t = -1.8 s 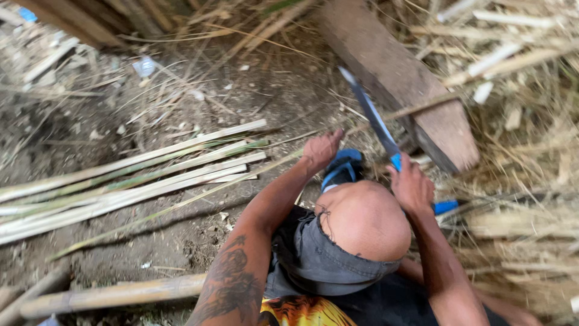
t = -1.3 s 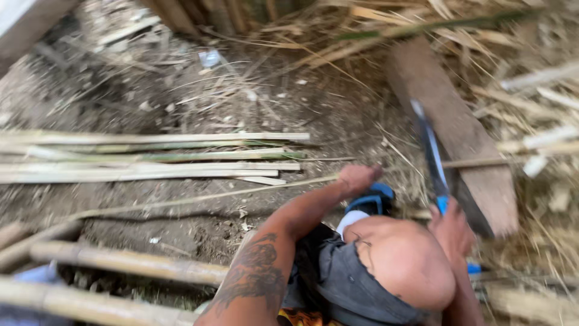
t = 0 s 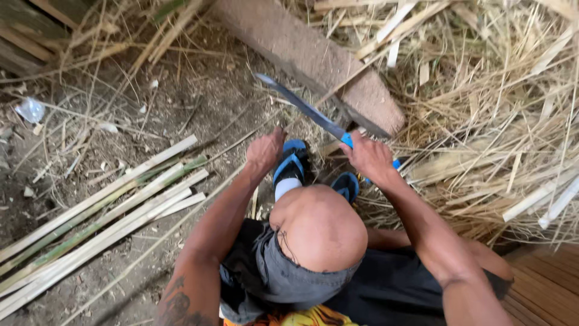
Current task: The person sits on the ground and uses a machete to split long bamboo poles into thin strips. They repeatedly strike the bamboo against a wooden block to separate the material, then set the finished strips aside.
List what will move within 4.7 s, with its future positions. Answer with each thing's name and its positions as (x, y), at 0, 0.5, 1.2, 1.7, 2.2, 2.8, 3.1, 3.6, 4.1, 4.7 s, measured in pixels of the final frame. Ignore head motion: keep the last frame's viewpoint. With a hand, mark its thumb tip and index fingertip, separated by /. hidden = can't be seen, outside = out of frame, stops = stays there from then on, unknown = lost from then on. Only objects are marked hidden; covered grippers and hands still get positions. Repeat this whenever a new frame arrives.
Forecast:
machete with blue handle: (318, 118) (336, 117) (376, 94) (516, 73) (316, 127) (316, 134) (317, 137) (396, 83) (399, 92) (465, 83)
long thin bamboo strip: (242, 168) (231, 173) (243, 156) (238, 151) (255, 146) (254, 151) (251, 154) (245, 154) stops
left hand: (282, 132)/(276, 133) (271, 140)/(266, 135) (247, 162)/(240, 158) (221, 174)/(215, 166) (280, 128)/(272, 136) (276, 134)/(268, 144) (268, 142)/(263, 150) (242, 154)/(234, 161) (235, 164)/(226, 171) (236, 169)/(225, 165)
right hand: (342, 141)/(358, 136) (355, 142)/(372, 141) (383, 131)/(400, 125) (499, 96)/(493, 109) (339, 157)/(354, 142) (342, 156)/(358, 146) (347, 161)/(362, 149) (400, 112)/(414, 115) (405, 124)/(416, 129) (457, 100)/(461, 110)

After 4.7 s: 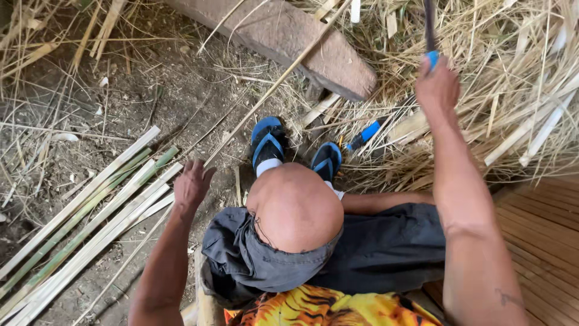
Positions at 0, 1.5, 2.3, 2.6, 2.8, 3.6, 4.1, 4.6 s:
machete with blue handle: (431, 38) (388, 56) (356, 57) (348, 63) (321, 82) (349, 45) (300, 75) (341, 75)
long thin bamboo strip: (217, 150) (222, 147) (227, 137) (240, 122) (245, 119) (201, 135) (108, 38) (256, 35)
left hand: (213, 166)/(201, 164) (218, 158)/(214, 152) (230, 143)/(223, 148) (264, 103)/(262, 106) (247, 122)/(244, 124) (233, 115)/(214, 99) (149, 60)/(139, 5) (234, 98)/(242, 107)
right hand: (425, 57)/(430, 68) (391, 83)/(399, 95) (366, 84)/(381, 89) (356, 95)/(369, 98) (363, 111)/(375, 102) (361, 83)/(373, 76) (326, 115)/(332, 108) (334, 103)/(345, 107)

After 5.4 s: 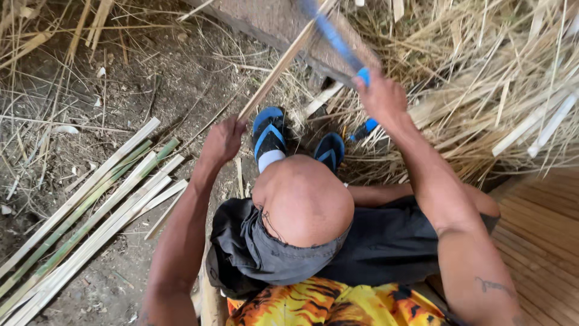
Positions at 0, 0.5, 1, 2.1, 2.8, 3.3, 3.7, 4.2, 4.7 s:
machete with blue handle: (342, 48) (371, 30) (337, 49) (285, 107) (320, 63) (343, 43) (394, 26) (341, 40) (326, 51)
long thin bamboo strip: (276, 72) (265, 88) (271, 79) (269, 79) (268, 76) (272, 83) (270, 81) (273, 78) (270, 73)
left hand: (243, 119)/(240, 125) (222, 142)/(215, 157) (229, 131)/(226, 131) (223, 140)/(216, 148) (231, 128)/(221, 135) (237, 139)/(225, 146) (218, 147)/(211, 156) (241, 123)/(235, 133) (236, 127)/(229, 130)
right hand: (355, 78)/(370, 81) (372, 62)/(387, 67) (357, 89)/(374, 90) (325, 126)/(339, 121) (338, 95)/(355, 87) (350, 83)/(368, 85) (388, 50)/(398, 64) (353, 78)/(368, 81) (349, 83)/(364, 86)

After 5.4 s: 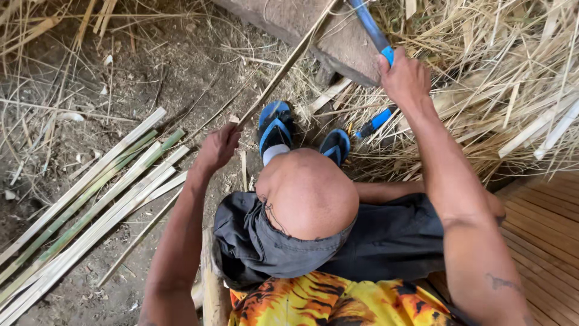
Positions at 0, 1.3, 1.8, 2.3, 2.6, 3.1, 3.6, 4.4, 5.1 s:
machete with blue handle: (373, 30) (344, 46) (359, 45) (391, 33) (310, 85) (334, 57) (360, 51) (340, 53) (293, 111)
long thin bamboo strip: (267, 91) (243, 111) (239, 120) (244, 120) (247, 112) (244, 117) (295, 69) (254, 118) (250, 117)
left hand: (240, 130)/(240, 127) (236, 130)/(226, 136) (238, 127)/(226, 132) (242, 128)/(233, 131) (242, 123)/(233, 130) (221, 143)/(219, 142) (286, 82)/(290, 61) (252, 122)/(246, 124) (248, 121)/(244, 132)
right hand: (378, 60)/(393, 63) (369, 87)/(379, 69) (366, 78)/(385, 82) (387, 64)/(403, 70) (336, 115)/(350, 106) (354, 100)/(369, 100) (367, 85)/(384, 89) (354, 87)/(368, 94) (324, 123)/(343, 117)

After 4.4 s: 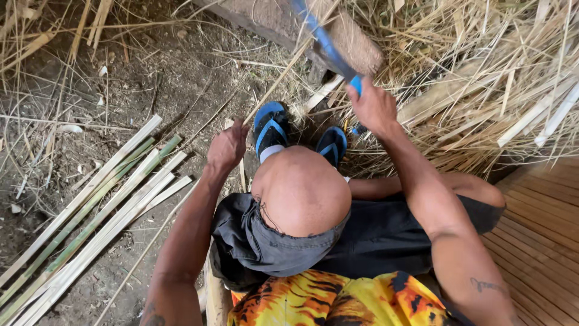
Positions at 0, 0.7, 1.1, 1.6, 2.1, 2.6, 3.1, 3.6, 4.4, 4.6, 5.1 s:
machete with blue handle: (331, 51) (287, 111) (304, 92) (294, 88) (356, 33) (327, 60) (315, 63) (301, 80) (343, 41) (318, 59) (364, 37)
long thin bamboo strip: (248, 120) (244, 119) (245, 118) (244, 112) (234, 118) (239, 121) (248, 107) (244, 114) (258, 87) (247, 102) (233, 130)
left hand: (246, 124)/(240, 126) (242, 123)/(239, 135) (243, 128)/(237, 133) (248, 116)/(238, 119) (230, 127)/(224, 131) (237, 128)/(231, 129) (248, 113)/(242, 114) (242, 121)/(238, 124) (279, 69)/(279, 75) (249, 109)/(249, 110) (226, 143)/(222, 143)
right hand: (347, 84)/(362, 91) (319, 122)/(338, 115) (347, 107)/(363, 97) (317, 118)/(335, 109) (371, 73)/(388, 68) (349, 96)/(369, 80) (331, 108)/(349, 100) (335, 100)/(350, 91) (357, 77)/(373, 78) (353, 92)/(373, 81) (371, 76)/(388, 76)

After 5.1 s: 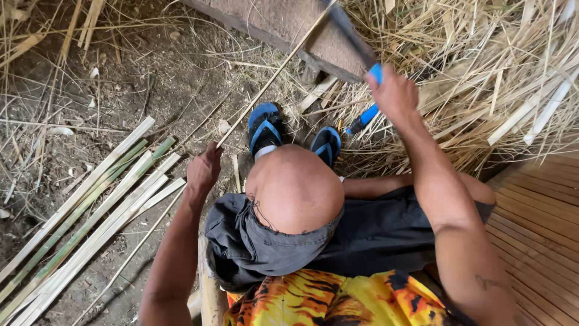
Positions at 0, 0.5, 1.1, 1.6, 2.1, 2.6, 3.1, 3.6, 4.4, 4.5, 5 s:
machete with blue handle: (356, 42) (307, 100) (335, 62) (333, 63) (301, 86) (307, 81) (358, 32) (281, 37) (293, 15) (280, 11) (213, 25)
long thin bamboo strip: (228, 134) (244, 119) (235, 120) (239, 117) (232, 118) (235, 120) (216, 143) (171, 108) (156, 82) (153, 85) (150, 96)
left hand: (221, 148)/(217, 148) (242, 125)/(240, 132) (236, 125)/(227, 130) (237, 125)/(235, 127) (226, 122)/(231, 135) (235, 123)/(231, 130) (218, 143)/(213, 153) (176, 111)/(171, 120) (162, 71)/(169, 87) (158, 80)/(167, 93) (157, 94)/(154, 105)
right hand: (363, 80)/(380, 80) (341, 121)/(357, 109) (348, 104)/(365, 100) (354, 100)/(367, 96) (328, 113)/(342, 104) (333, 115)/(348, 106) (369, 81)/(381, 76) (304, 79)/(319, 69) (291, 45)/(288, 58) (276, 33)/(280, 44) (244, 63)/(260, 56)

